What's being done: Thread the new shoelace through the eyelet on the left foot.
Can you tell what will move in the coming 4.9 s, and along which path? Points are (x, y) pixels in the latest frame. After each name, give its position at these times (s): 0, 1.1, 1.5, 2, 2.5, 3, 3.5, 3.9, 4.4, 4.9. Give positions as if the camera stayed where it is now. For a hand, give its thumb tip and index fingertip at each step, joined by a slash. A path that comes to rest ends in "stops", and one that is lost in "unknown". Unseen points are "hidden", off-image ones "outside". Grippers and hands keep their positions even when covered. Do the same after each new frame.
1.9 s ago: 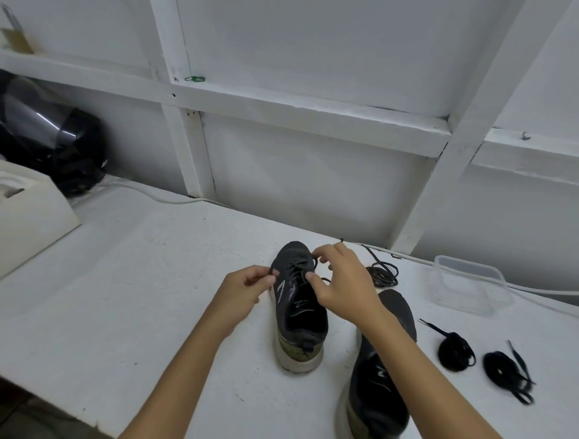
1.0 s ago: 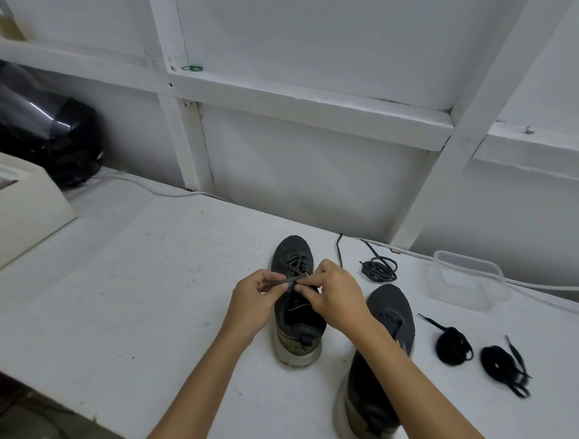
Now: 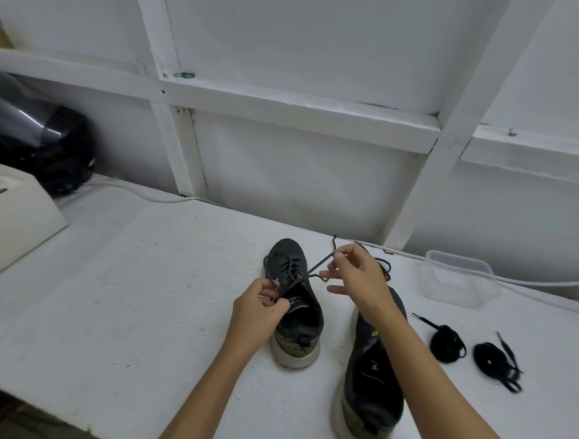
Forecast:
dark gray shoelace: (300, 276) (310, 271) (301, 275) (304, 272) (295, 269) (290, 275) (301, 269) (297, 264) (291, 266) (292, 269)
left hand: (285, 300)/(282, 288) (314, 296)/(299, 283) (324, 296)/(290, 275) (325, 293)/(293, 275) (317, 288)/(300, 274) (232, 273)/(232, 279) (295, 258)/(299, 247) (268, 265)/(272, 249) (251, 235)/(256, 243) (279, 260)/(279, 263)
right hand: (340, 254)/(334, 258) (339, 205)/(342, 221) (316, 305)/(325, 303) (311, 256)/(311, 272) (303, 247)/(299, 257) (315, 283)/(313, 272) (308, 252)/(319, 262) (344, 249)/(351, 263) (341, 248)/(340, 261) (331, 270)/(329, 271)

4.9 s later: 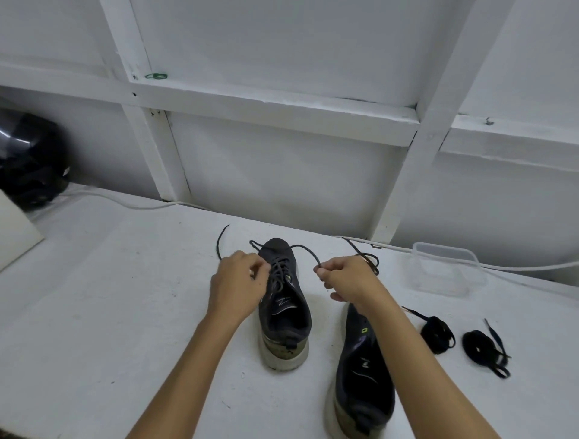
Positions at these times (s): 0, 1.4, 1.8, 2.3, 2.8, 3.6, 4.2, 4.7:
dark gray shoelace: (280, 270) (286, 276) (284, 274) (279, 274) (281, 275) (286, 276) (289, 279) (285, 280)
left hand: (265, 263)/(265, 265) (288, 286)/(289, 288) (258, 255)/(263, 267) (278, 287)/(268, 292) (272, 250)/(264, 269) (288, 293)/(292, 301) (276, 283)/(283, 267) (258, 287)/(254, 307)
right hand: (318, 269)/(316, 270) (306, 301)/(293, 303) (296, 298)/(299, 301) (277, 302)/(296, 297) (279, 301)/(298, 298) (290, 287)/(281, 275) (343, 265)/(337, 270) (336, 282)/(321, 246)

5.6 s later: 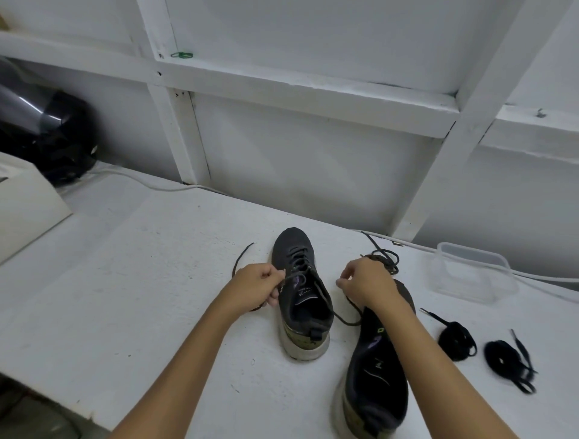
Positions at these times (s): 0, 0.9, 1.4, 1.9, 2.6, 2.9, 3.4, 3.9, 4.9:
left hand: (284, 271)/(281, 286) (292, 255)/(292, 256) (289, 252)/(287, 254) (291, 260)/(294, 262) (297, 266)/(298, 265) (286, 262)/(288, 266) (286, 261)/(289, 266) (301, 271)/(302, 269) (282, 263)/(287, 269)
right hand: (341, 281)/(343, 282) (307, 253)/(303, 254) (313, 251)/(311, 255) (309, 256)/(307, 260) (305, 262)/(304, 266) (314, 259)/(315, 267) (312, 261)/(313, 268) (306, 268)/(306, 273) (319, 260)/(318, 268)

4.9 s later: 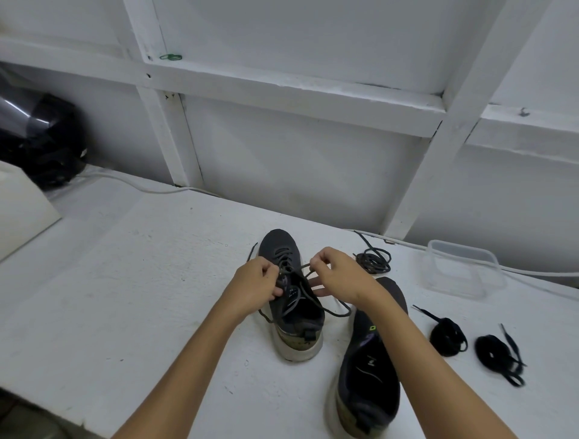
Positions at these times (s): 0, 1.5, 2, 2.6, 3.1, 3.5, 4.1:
dark gray shoelace: (290, 272) (286, 273) (287, 277) (286, 271) (286, 278) (287, 269) (275, 247)
left hand: (275, 263)/(280, 269) (277, 284)/(284, 278) (283, 288)/(278, 294) (252, 274)/(260, 273) (291, 322)/(275, 316) (269, 285)/(270, 292) (264, 201)/(268, 195)
right hand: (312, 259)/(311, 267) (299, 282)/(293, 288) (315, 282)/(319, 286) (330, 283)/(326, 290) (306, 311)/(310, 314) (319, 253)/(322, 257) (281, 241)/(272, 249)

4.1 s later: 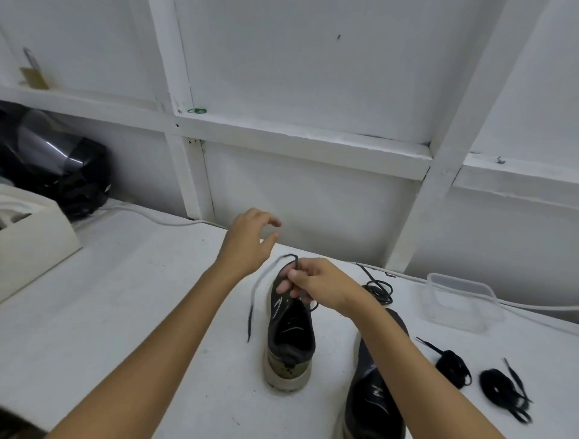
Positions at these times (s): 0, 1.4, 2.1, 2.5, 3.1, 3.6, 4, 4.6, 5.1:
dark gray shoelace: (284, 276) (296, 279) (296, 301) (296, 302) (295, 301) (296, 299) (296, 293) (299, 291) (300, 288)
left hand: (274, 234)/(278, 229) (251, 261)/(252, 259) (283, 307)/(293, 302) (286, 316)/(285, 317) (256, 303)/(261, 308) (254, 297)/(266, 289) (280, 284)/(281, 265) (294, 290)/(288, 271) (297, 288)/(302, 279)
right hand: (290, 270)/(282, 278) (330, 269)/(328, 269) (306, 307)/(302, 307) (307, 317)/(310, 317) (335, 308)/(325, 310) (353, 308)/(331, 296) (315, 290)/(316, 267) (307, 285)/(318, 274) (299, 292)/(296, 285)

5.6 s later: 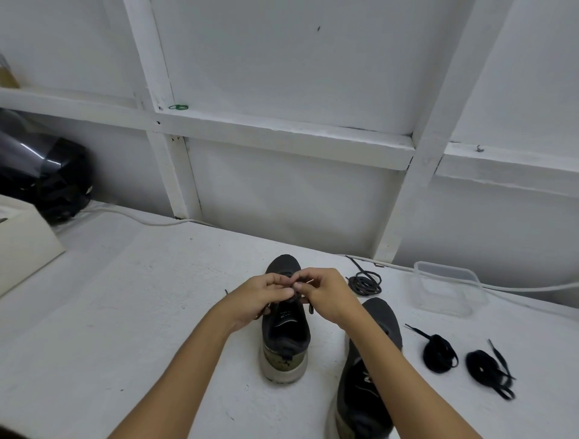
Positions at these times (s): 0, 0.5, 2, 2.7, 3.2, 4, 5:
dark gray shoelace: (292, 288) (291, 287) (283, 292) stops
left hand: (293, 290)/(294, 287) (284, 287)/(289, 282) (247, 289)/(256, 286) (245, 291)/(251, 285) (244, 296)/(250, 291) (236, 295)/(240, 297) (273, 305)/(273, 305)
right hand: (295, 284)/(288, 284) (296, 288)/(292, 284) (317, 305)/(307, 296) (310, 301)/(313, 311) (318, 307)/(311, 317) (341, 311)/(335, 325) (300, 305)/(301, 312)

